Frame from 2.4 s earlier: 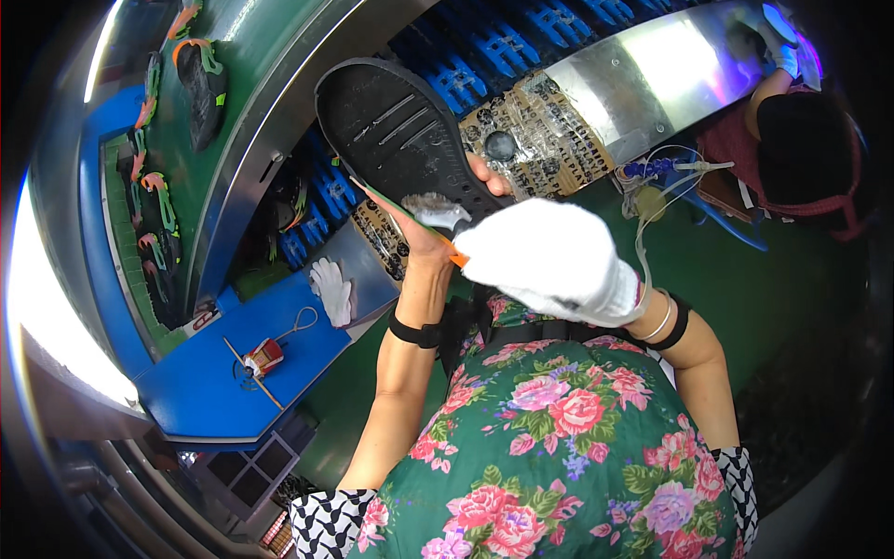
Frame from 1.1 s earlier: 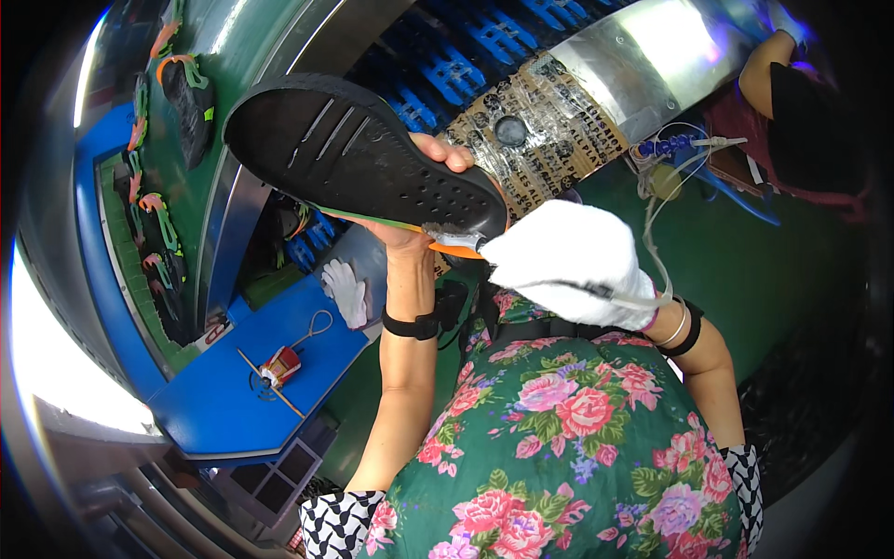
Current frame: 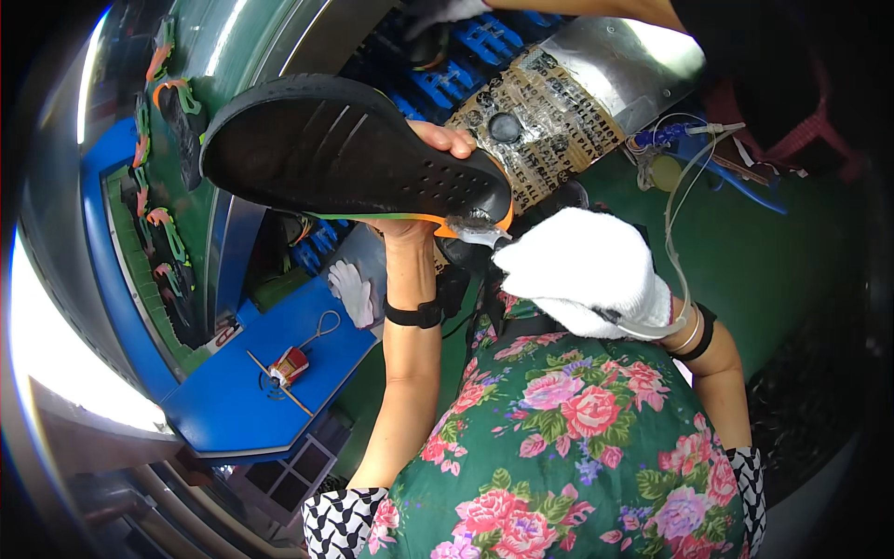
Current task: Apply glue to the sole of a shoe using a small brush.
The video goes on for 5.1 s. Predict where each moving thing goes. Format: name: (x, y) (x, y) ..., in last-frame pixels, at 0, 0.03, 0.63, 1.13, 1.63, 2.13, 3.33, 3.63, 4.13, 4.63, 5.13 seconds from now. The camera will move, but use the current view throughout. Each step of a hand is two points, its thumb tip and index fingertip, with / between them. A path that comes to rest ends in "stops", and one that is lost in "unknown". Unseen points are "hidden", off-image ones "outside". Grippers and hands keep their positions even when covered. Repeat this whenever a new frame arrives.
small glue brush with feed tube: (500, 243) (501, 246) (493, 256) (510, 243) (515, 258) (535, 241) (525, 269) (527, 271) (552, 254) (552, 198) (541, 173)
black shoe sole with orange and green trim: (356, 157) (357, 156) (370, 146) (373, 150) (387, 150) (409, 145) (512, 151) (533, 167) (510, 171) (511, 178) (494, 161)
left hand: (336, 203)/(430, 143) (339, 207)/(429, 140) (326, 209)/(446, 124) (319, 207)/(440, 130) (325, 198)/(449, 137) (356, 196)/(476, 140) (408, 130)/(526, 125) (455, 130)/(535, 150) (441, 133)/(532, 151) (498, 196)/(523, 184) (439, 176)/(532, 129)
right hand: (532, 283)/(511, 275) (529, 287)/(507, 280) (525, 305)/(500, 301) (548, 292)/(527, 285) (551, 306)/(527, 304) (565, 275)/(548, 272) (556, 311)/(534, 303) (558, 312)/(539, 308) (581, 264)/(574, 249) (580, 231)/(568, 217) (576, 227)/(561, 206)

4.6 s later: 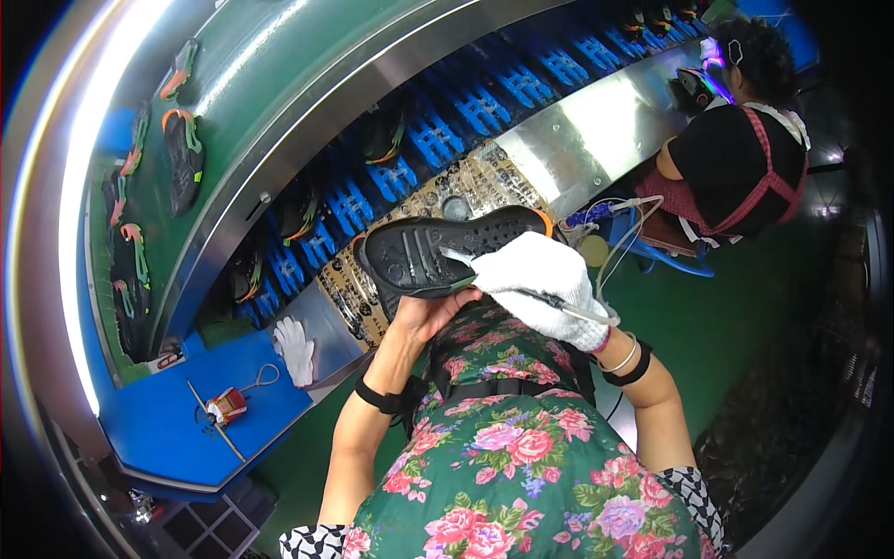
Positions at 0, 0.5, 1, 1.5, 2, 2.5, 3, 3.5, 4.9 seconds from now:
small glue brush with feed tube: (478, 263) (468, 239) (417, 240) (437, 243) (421, 283) (441, 287) (448, 317) (448, 297) (477, 164)
black shoe sole with orange and green trim: (450, 252) (437, 232) (428, 210) (415, 204) (398, 205) (383, 208) (384, 219) (401, 206) (455, 229)
left hand: (438, 266)/(460, 257) (392, 240)/(470, 209) (410, 244)/(473, 228) (383, 234)/(450, 201) (364, 235)/(440, 188) (350, 229)/(420, 177) (335, 234)/(416, 183) (350, 220)/(438, 188) (417, 224)/(475, 222)
right hand: (500, 290)/(489, 276) (493, 282)/(480, 263) (450, 303)/(424, 277) (453, 301)/(430, 280) (457, 324)/(431, 306) (463, 325)/(448, 314) (479, 338)/(473, 327) (473, 338)/(454, 323) (499, 195)/(483, 182)

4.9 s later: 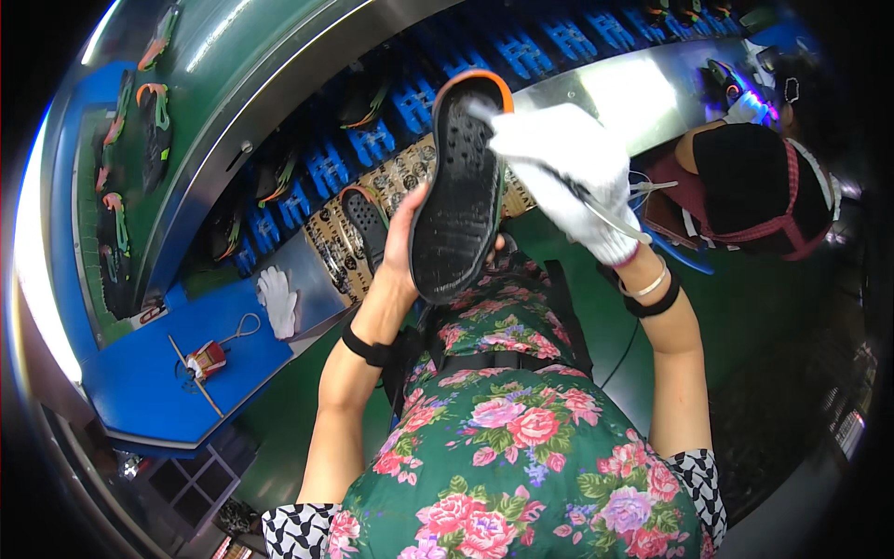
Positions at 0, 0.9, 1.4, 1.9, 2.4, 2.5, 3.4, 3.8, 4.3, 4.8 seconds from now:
small glue brush with feed tube: (499, 123) (564, 215) (548, 222) (525, 227) (509, 226) (515, 224) (614, 160) (626, 144) (628, 128) (595, 113)
black shoe sole with orange and green trim: (461, 189) (313, 190) (256, 171) (240, 8) stops
black shoe sole with orange and green trim: hidden hidden hidden hidden hidden hidden hidden outside outside (487, 142)
left hand: (419, 179)/(482, 183) (263, 227)/(349, 159) (189, 246)/(294, 140) (208, 73)/(279, 25) (270, 56)/(282, 34) (307, 28)/(321, 6) unknown
right hand: (518, 159)/(503, 143) (584, 227)/(581, 206) (568, 230)/(567, 211) (541, 233)/(537, 214) (525, 229)/(523, 213) (529, 226)/(527, 209) (622, 177)/(621, 163) (633, 157)/(630, 142) (633, 145)/(632, 124) (617, 153)/(612, 137)

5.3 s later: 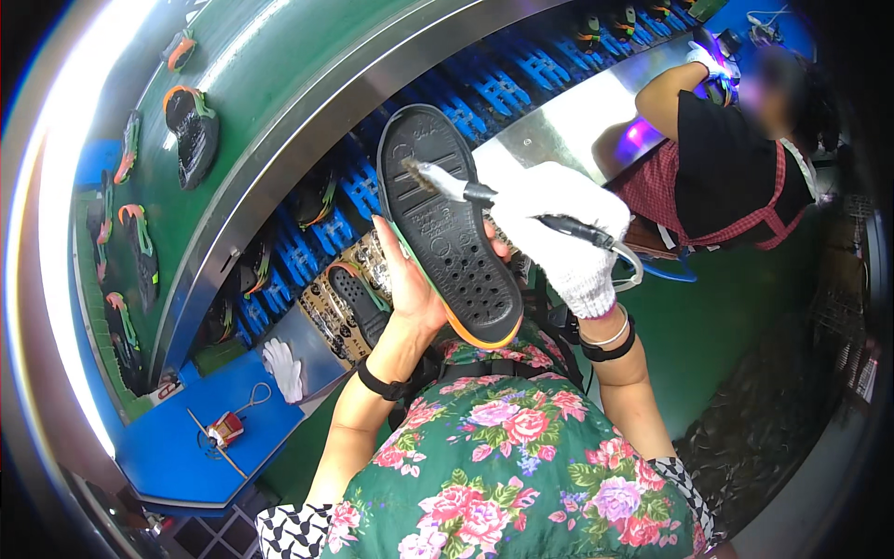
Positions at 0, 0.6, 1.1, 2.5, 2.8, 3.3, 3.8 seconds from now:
small glue brush with feed tube: (479, 194) (461, 172) (466, 195) (464, 237) (468, 248) (471, 260) (486, 252)
black shoe sole with orange and green trim: (447, 231) (464, 197) (439, 206) (405, 192) (394, 191) (390, 188) (398, 178)
left hand: (371, 217)/(451, 196) (404, 210)/(471, 189) (382, 222)/(426, 188) (349, 212)/(458, 201) (327, 220)/(444, 195) (314, 224)/(436, 186) (336, 210)/(442, 177)
right hand: (511, 218)/(510, 213) (482, 233)/(472, 187) (499, 241)/(490, 215) (482, 289)/(472, 271) (492, 287)/(485, 269) (496, 294)/(492, 281) (509, 287)/(504, 274)

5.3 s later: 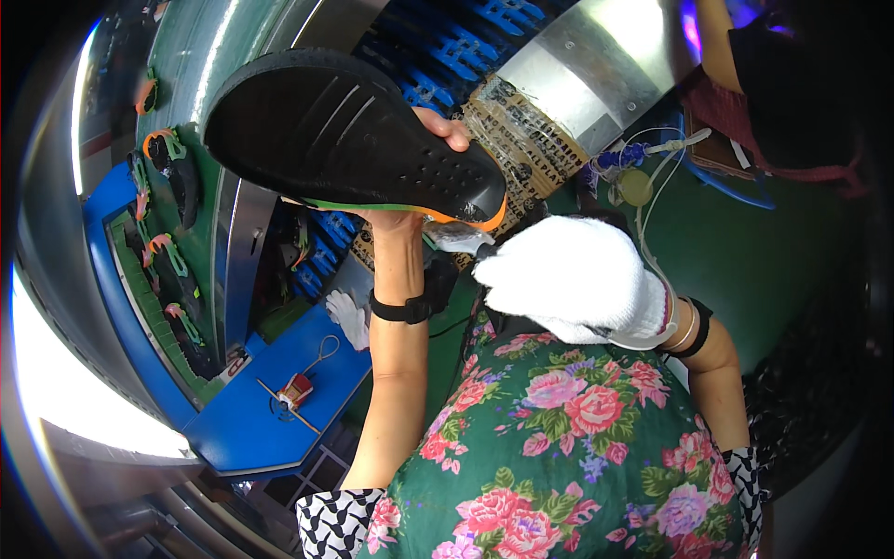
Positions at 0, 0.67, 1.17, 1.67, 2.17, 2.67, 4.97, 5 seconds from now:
small glue brush with feed tube: (485, 250) (513, 238) (521, 235) (508, 244) (502, 216) (496, 204) (517, 214) (516, 223)
black shoe sole with orange and green trim: (358, 143) (363, 142) (364, 146) (364, 142) (353, 141) (368, 125) (532, 127) (530, 127)
left hand: (304, 200)/(423, 120) (320, 196)/(441, 122) (306, 202)/(435, 125) (369, 185)/(458, 135) (304, 183)/(427, 132) (323, 168)/(447, 121) (462, 61)/(523, 96) (470, 65)/(528, 103)
right hand: (516, 296)/(496, 290) (546, 290)/(523, 285) (554, 285)/(534, 285) (541, 283)/(521, 269) (532, 261)/(516, 249) (533, 247)/(514, 239) (561, 246)/(536, 245) (562, 251)/(537, 252)

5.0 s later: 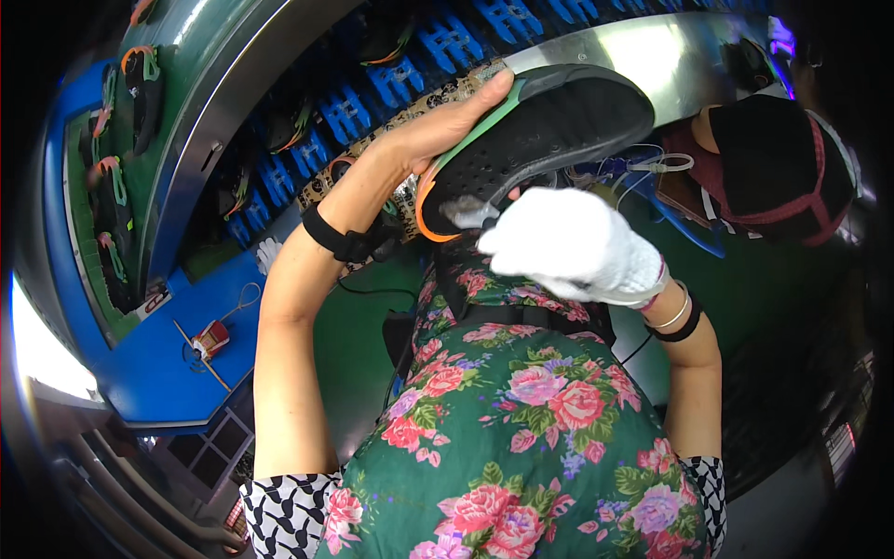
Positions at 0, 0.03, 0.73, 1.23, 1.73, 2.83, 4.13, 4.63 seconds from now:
small glue brush with feed tube: (492, 222) (488, 230) (548, 135) (569, 174) (596, 110) (483, 124) (430, 215) (438, 212)
black shoe sole with orange and green trim: (524, 140) (522, 139) (482, 145) (480, 122) (507, 115) (434, 83) (391, 56) (452, 54)
left hand: (486, 57)/(524, 107) (492, 63)/(526, 115) (442, 113)/(496, 114) (415, 104)/(471, 97) (446, 99)/(551, 97) (378, 90)/(492, 57) (326, 77)/(446, 32) (373, 56)/(467, 52)
right hand: (524, 263)/(503, 258) (523, 268)/(502, 264) (563, 163)/(559, 143) (575, 206)/(579, 179) (607, 173)/(618, 148) (519, 181)/(509, 152) (468, 244)/(446, 223) (484, 254)/(457, 232)

